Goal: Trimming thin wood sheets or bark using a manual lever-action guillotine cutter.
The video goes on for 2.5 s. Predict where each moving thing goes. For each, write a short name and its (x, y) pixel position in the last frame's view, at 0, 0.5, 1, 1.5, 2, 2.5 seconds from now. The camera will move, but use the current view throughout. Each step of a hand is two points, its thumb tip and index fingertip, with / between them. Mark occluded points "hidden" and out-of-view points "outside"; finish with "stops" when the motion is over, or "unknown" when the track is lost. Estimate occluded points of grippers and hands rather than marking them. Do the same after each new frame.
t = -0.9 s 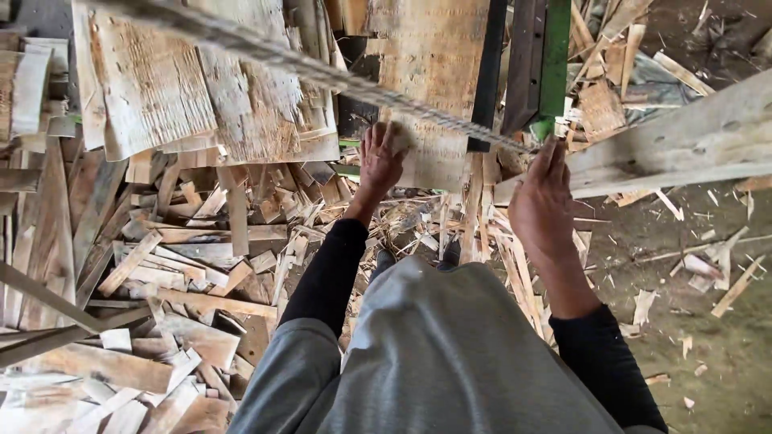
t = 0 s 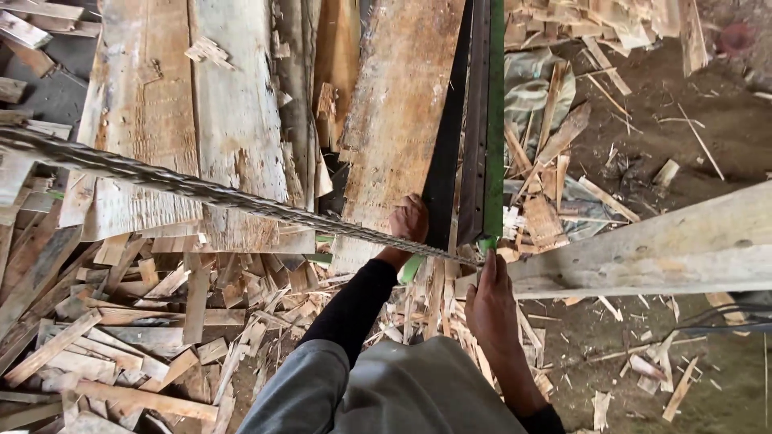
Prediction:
thin wood veneer sheet: (401, 121) (388, 142) (392, 153) (398, 168) (389, 166) (387, 173)
green cutter lever with blade and black handle: (486, 133) (490, 134) (491, 151) (487, 164) (481, 155) (473, 145)
left hand: (417, 205)/(410, 196) (349, 211)/(348, 188) (351, 265)/(339, 241) (356, 268)/(344, 232) (353, 273)/(343, 235) (352, 255)/(349, 215)
right hand: (472, 287)/(495, 250) (467, 284)/(487, 247) (471, 296)/(495, 277) (468, 306)/(485, 289) (481, 305)/(496, 291) (480, 291)/(495, 282)

